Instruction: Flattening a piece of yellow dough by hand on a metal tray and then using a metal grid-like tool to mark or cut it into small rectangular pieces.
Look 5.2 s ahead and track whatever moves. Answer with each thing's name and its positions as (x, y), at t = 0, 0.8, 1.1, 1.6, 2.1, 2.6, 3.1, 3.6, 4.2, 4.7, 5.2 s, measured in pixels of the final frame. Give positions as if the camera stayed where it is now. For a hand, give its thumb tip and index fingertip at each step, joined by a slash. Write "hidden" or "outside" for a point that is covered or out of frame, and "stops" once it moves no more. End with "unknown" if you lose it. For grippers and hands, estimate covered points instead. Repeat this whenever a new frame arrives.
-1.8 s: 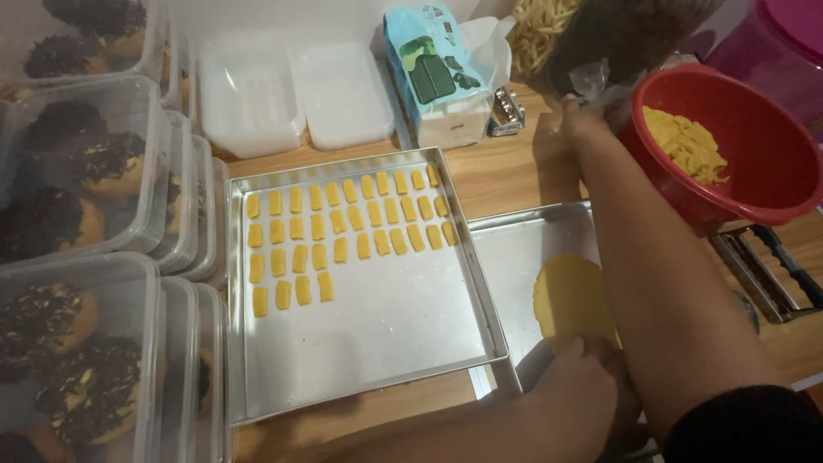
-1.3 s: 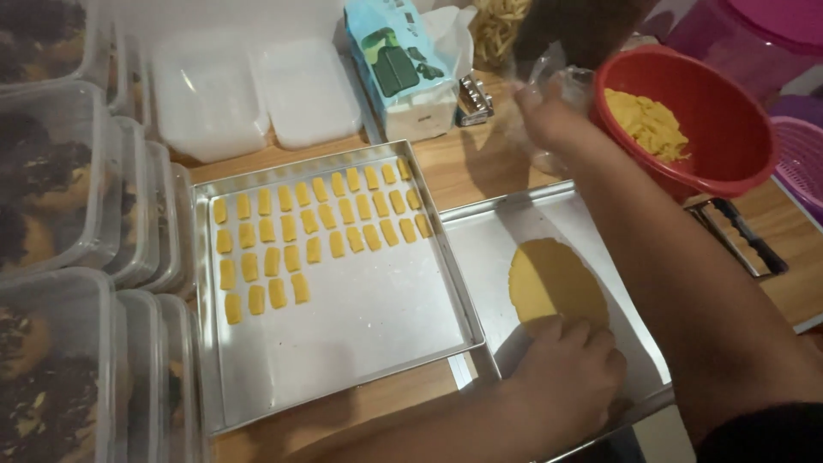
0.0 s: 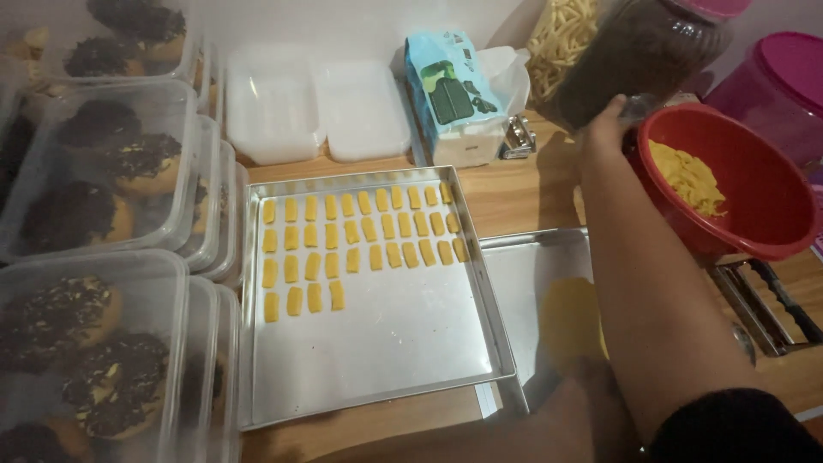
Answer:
metal grid dough cutter with black handle: (768, 306) (768, 306) (768, 306) (811, 297) outside (655, 322) (787, 307) (812, 315) (652, 297) (675, 306) (708, 321)
clear plastic bag: (633, 113) (585, 200) stops
left hand: (628, 437)/(610, 425) (653, 454)/(626, 413) (650, 454)/(628, 402) (642, 449)/(623, 370) (599, 307)/(617, 272) (552, 305)/(553, 281) (643, 442)/(595, 412) (614, 351)/(591, 337) (571, 306)/(574, 278) (620, 364)/(613, 343) (668, 397)/(667, 400)
right hand: (624, 158)/(619, 137) (645, 151)/(627, 138) (778, 274)/(781, 315) (793, 313)/(800, 306) outside (618, 345)/(640, 368) (741, 353)/(751, 356) (762, 347)/(751, 340) (650, 309)/(639, 284) (651, 307)/(646, 274) (674, 389)/(690, 299)

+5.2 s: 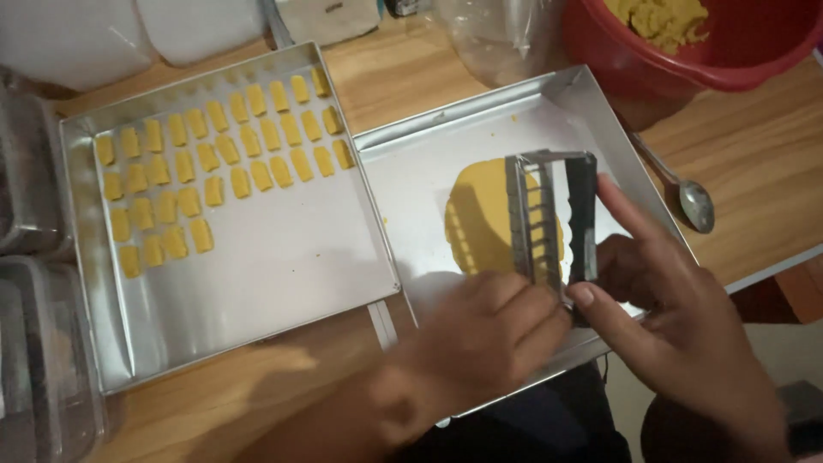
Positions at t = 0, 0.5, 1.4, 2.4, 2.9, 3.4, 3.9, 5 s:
metal grid dough cutter with black handle: (553, 225) (563, 198) (506, 220) stops
left hand: (558, 309)/(562, 310) (476, 183)/(478, 166) (407, 218)/(430, 212) (407, 221)/(435, 210) (409, 221)/(437, 206) (406, 222)/(435, 210) (407, 221)/(434, 212) (408, 220)/(441, 187)
right hand: (579, 293)/(605, 177) (588, 238)/(604, 166) (533, 243)/(537, 212) (528, 247)/(535, 220) (530, 247)/(533, 222) (533, 242)/(538, 217) stops

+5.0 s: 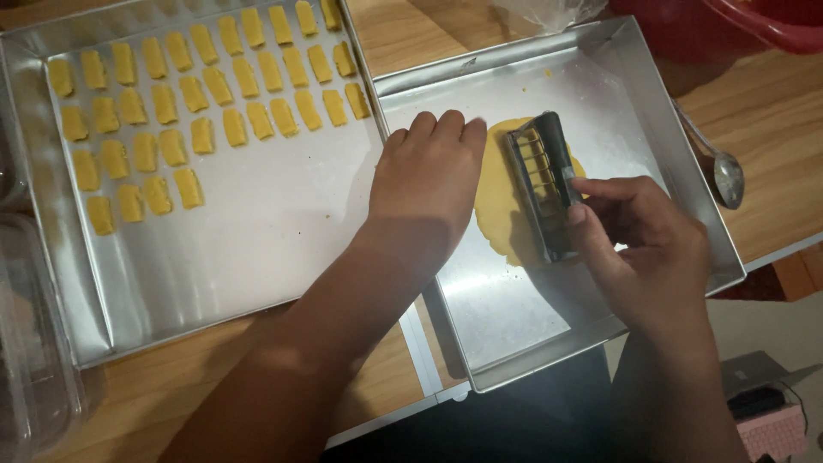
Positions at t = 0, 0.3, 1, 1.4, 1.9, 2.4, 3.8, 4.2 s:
metal grid dough cutter with black handle: (545, 188) (555, 186) (559, 205) (554, 201) (554, 200) (567, 200) (566, 215) (566, 215)
left hand: (426, 183)/(465, 147) (466, 183)/(522, 89) (512, 194)/(564, 130) (524, 191)/(562, 131) (536, 170)/(561, 134) (536, 163)/(581, 122) (721, 148)/(652, 138) (684, 160)/(636, 142)
right hand: (578, 210)/(580, 187) (641, 205)/(592, 182) (611, 219)/(575, 199) (600, 226)/(569, 203) (593, 228)/(568, 205) (807, 272)/(758, 226) (769, 147)/(794, 90) (773, 145)/(796, 94)

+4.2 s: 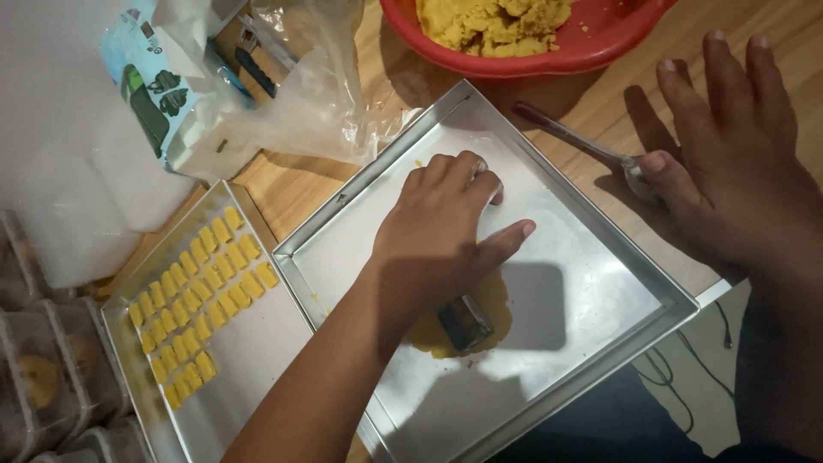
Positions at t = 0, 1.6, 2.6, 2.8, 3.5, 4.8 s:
metal grid dough cutter with black handle: (460, 315) (460, 315) (425, 286) (426, 284) (434, 279) hidden
left hand: (526, 225)/(492, 211) (479, 386)/(444, 388) (475, 403)/(470, 423) (481, 405)/(476, 419) (479, 409)/(474, 418) (468, 402)/(457, 413)
right hand: (637, 160)/(671, 70) (710, 146)/(683, 86) (418, 322)/(405, 237) (422, 322)/(405, 236) (434, 315)/(411, 233) outside

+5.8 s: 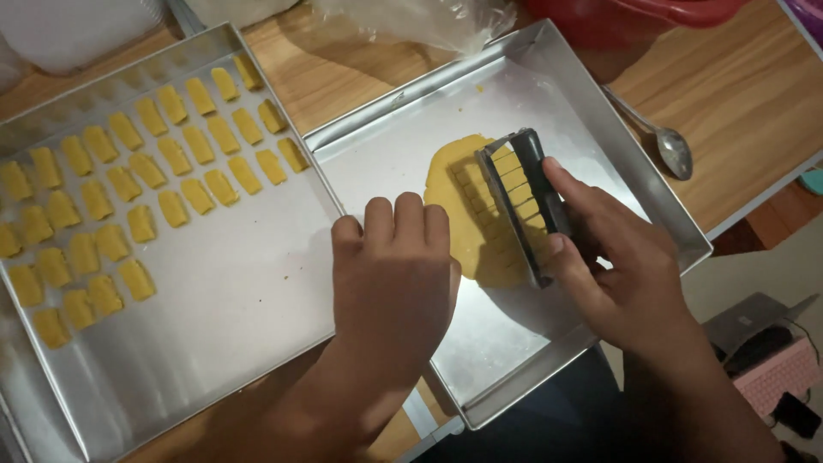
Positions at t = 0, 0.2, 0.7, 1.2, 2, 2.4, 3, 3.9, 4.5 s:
metal grid dough cutter with black handle: (525, 206) (511, 206) (501, 207) (498, 208) (493, 209) (489, 209) (487, 209) (493, 187) (491, 187)
left hand: (426, 242)/(423, 241) (435, 243)/(422, 245) (448, 249)/(423, 249) (446, 248)/(424, 251) (425, 246)/(422, 257) (421, 247)/(423, 261) (421, 249)/(424, 259) (506, 290)/(550, 231) (485, 285)/(548, 233)
right hand: (552, 238)/(554, 165) (533, 233)/(533, 164) (529, 229)/(523, 161) (526, 229)/(517, 164) (523, 231)/(513, 167) (520, 229)/(508, 166) (514, 227)/(501, 165) (596, 296)/(555, 256) (576, 298)/(557, 271)

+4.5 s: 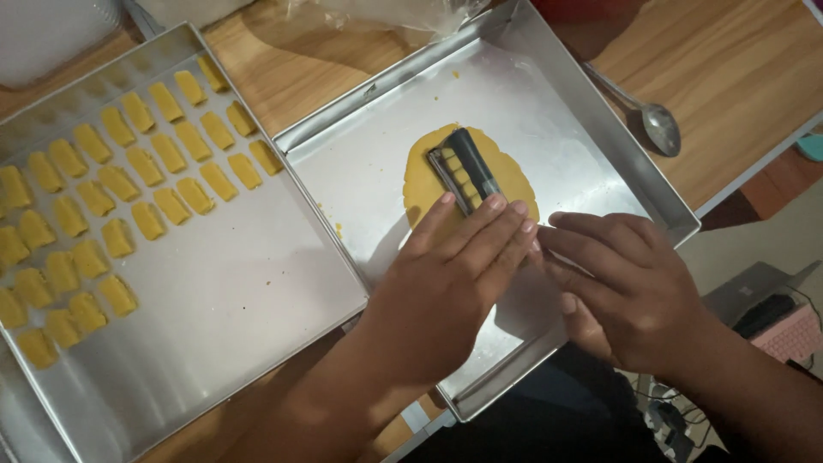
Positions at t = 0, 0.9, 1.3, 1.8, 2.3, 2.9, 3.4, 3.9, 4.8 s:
metal grid dough cutter with black handle: (471, 183) (492, 198) (498, 199) (506, 203) (498, 205) (485, 197) (484, 202) outside (483, 200)
left hand: (471, 282)/(531, 227) (471, 259)/(526, 218) (479, 246)/(531, 215) (462, 217)/(519, 180) (446, 230)/(516, 184) (441, 241)/(420, 166) (439, 239)/(414, 168) (438, 244)/(428, 170) (443, 241)/(419, 175)
right hand: (562, 292)/(543, 265) (751, 97)/(704, 84) (716, 100)/(686, 89) (715, 108)/(695, 80) (738, 91)/(699, 81) (501, 245)/(491, 174) (505, 243)/(497, 174) outside (504, 240)/(499, 170)

